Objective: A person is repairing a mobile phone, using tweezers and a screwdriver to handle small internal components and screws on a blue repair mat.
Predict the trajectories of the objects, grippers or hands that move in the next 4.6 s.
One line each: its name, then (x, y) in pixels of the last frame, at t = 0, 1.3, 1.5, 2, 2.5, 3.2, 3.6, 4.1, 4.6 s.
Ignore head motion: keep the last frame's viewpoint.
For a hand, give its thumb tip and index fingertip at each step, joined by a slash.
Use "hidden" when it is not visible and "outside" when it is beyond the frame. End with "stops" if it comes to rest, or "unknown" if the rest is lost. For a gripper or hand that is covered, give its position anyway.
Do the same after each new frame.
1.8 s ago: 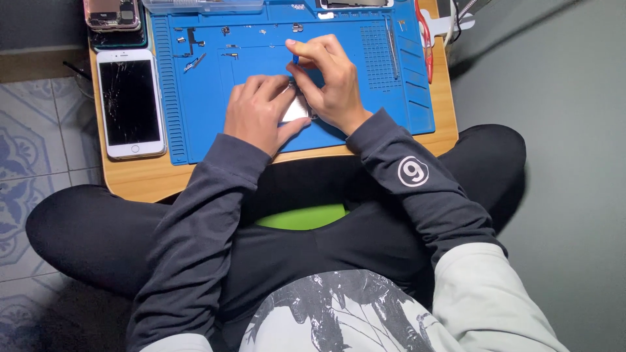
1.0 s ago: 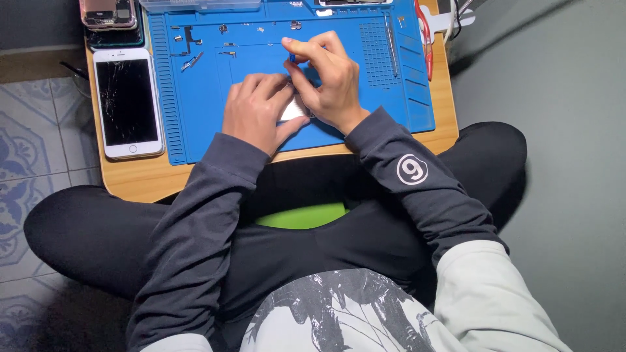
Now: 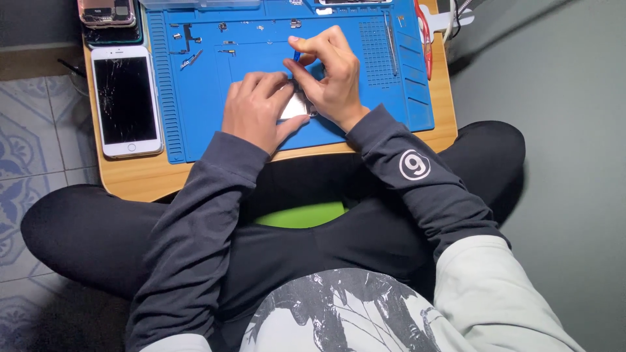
blue-handled screwdriver: (296, 58) (298, 60) (303, 52) outside outside outside stops
metal tweezers: (391, 46) (391, 46) (391, 46) (391, 46) (391, 46) (393, 42) (394, 40) (380, 31) (390, 42)
left hand: (307, 118)/(291, 89) (306, 119)/(290, 91) (307, 118)/(292, 88) (306, 121)/(296, 86) (309, 118)/(286, 97) (307, 119)/(294, 85) (304, 121)/(286, 97) (307, 120)/(299, 81) (308, 120)/(301, 99)
right hand: (286, 58)/(291, 41) (286, 60)/(291, 44) (299, 52)/(299, 36) outside outside (370, 18)/(383, 13) (397, 40)/(389, 37) (390, 18)/(391, 8) (379, 43)/(381, 43)

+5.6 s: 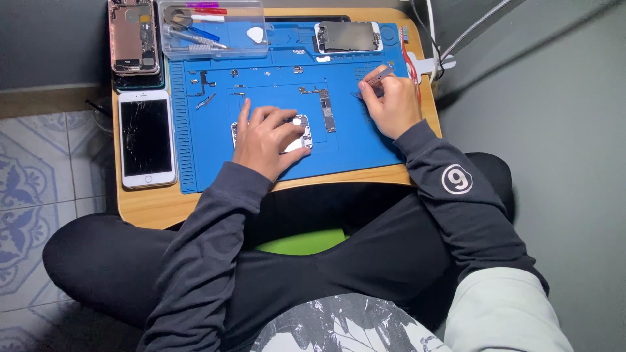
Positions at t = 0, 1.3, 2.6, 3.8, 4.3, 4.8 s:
metal tweezers: (376, 79) (377, 80) (342, 111) (340, 136) stops
left hand: (310, 150)/(302, 135) (307, 146)/(304, 131) (301, 137)/(302, 136) (293, 128)/(292, 129) stops
right hand: (360, 83)/(368, 93) (362, 83)/(367, 86) (322, 118)/(320, 122) (317, 133)/(313, 134) (314, 132)/(313, 134) (313, 130)/(315, 134)

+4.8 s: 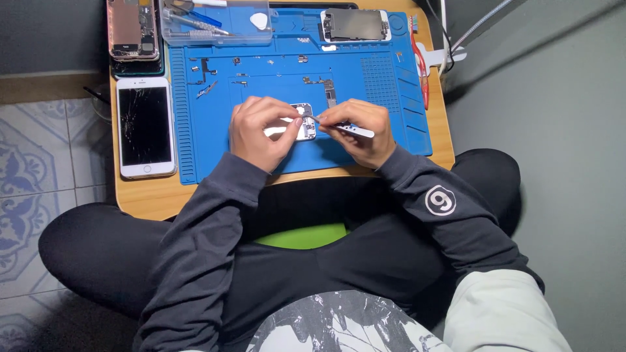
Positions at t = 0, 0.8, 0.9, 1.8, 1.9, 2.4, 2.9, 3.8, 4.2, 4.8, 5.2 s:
metal tweezers: (347, 128) (353, 93) (349, 92) (341, 95) (341, 95) (341, 98) (414, 55) (391, 69) (390, 69) (388, 77) (388, 77)
left hand: (297, 119)/(299, 119) (312, 137)/(304, 113) (312, 138)/(304, 114) (312, 137)/(304, 107) (314, 137)/(306, 107) (313, 137)/(306, 110) (313, 137)/(304, 112) (314, 137)/(306, 109) (314, 137)/(306, 111) (313, 138)/(304, 111) (312, 141)/(298, 127)
right hand: (318, 122)/(320, 126) (335, 90)/(332, 100) (333, 89)/(330, 98) (324, 93)/(324, 103) (323, 93)/(323, 103) (326, 96)/(327, 103) (398, 50)/(396, 50) (392, 73)/(390, 58) (392, 74)/(390, 59) (307, 45)/(303, 45) (215, 13)/(225, 22)

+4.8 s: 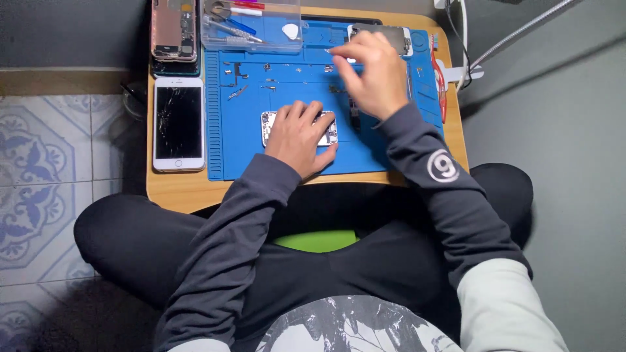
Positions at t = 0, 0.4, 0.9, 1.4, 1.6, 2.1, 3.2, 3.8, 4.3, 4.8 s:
blue-handled screwdriver: (238, 25) (238, 25) (264, 11) (360, 87) (353, 89) (348, 93) (346, 95) (348, 95) (343, 95) (342, 98)
left hand: (335, 143)/(328, 117) (333, 147)/(320, 132) (335, 143)/(324, 124) (336, 143)/(329, 116) stops
right hand: (337, 56)/(333, 55) (249, 21)/(257, 30) (280, 18)/(280, 10) (353, 89)/(365, 71) (346, 94)/(356, 75) (340, 100)/(356, 78) (338, 103)/(352, 82) (341, 100)/(353, 83) (344, 91)/(342, 80) (343, 89)/(338, 81)

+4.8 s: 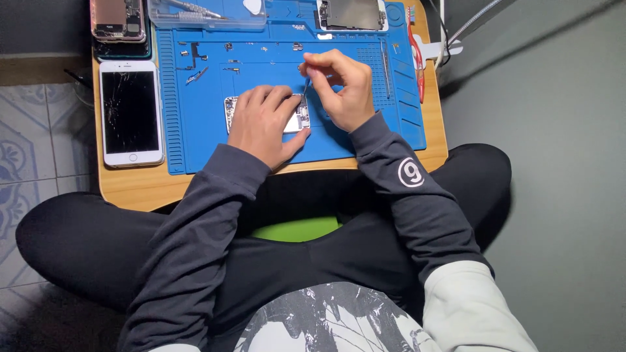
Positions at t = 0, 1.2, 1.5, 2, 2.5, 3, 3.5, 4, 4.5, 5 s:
right hand: (310, 68)/(305, 60) (306, 69)/(307, 63) (305, 69)/(305, 57) (304, 69)/(306, 63) (304, 74)/(308, 65) (301, 72)/(310, 69) (302, 72)/(317, 73) (303, 73)/(314, 73) (302, 71)/(316, 70) (304, 71)/(311, 66)

